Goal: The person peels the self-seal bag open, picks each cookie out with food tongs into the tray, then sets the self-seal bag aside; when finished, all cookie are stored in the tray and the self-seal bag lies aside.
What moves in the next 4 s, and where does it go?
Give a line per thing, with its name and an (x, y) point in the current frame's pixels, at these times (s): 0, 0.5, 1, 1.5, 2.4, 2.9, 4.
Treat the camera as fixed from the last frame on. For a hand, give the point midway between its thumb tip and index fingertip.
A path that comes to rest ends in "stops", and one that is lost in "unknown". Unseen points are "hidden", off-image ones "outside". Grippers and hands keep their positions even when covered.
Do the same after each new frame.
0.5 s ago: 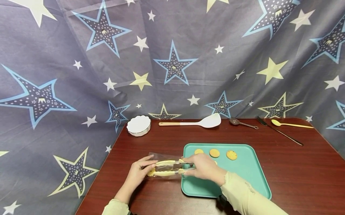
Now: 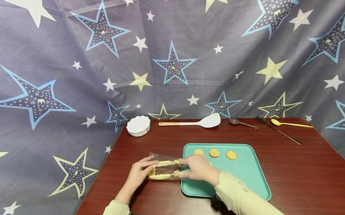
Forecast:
yellow-tipped food tongs: (178, 168) (181, 168) (202, 163) (226, 164) (232, 163) (260, 157) (292, 170)
round yellow cookie: (152, 172) (157, 171) (174, 162) (196, 161) (199, 163) stops
left hand: (154, 163) (153, 163) (153, 162) (153, 162) (152, 164) (155, 170) (155, 168)
right hand: (175, 168) (180, 167) (200, 163) (223, 164) (232, 163) (258, 158) (288, 180)

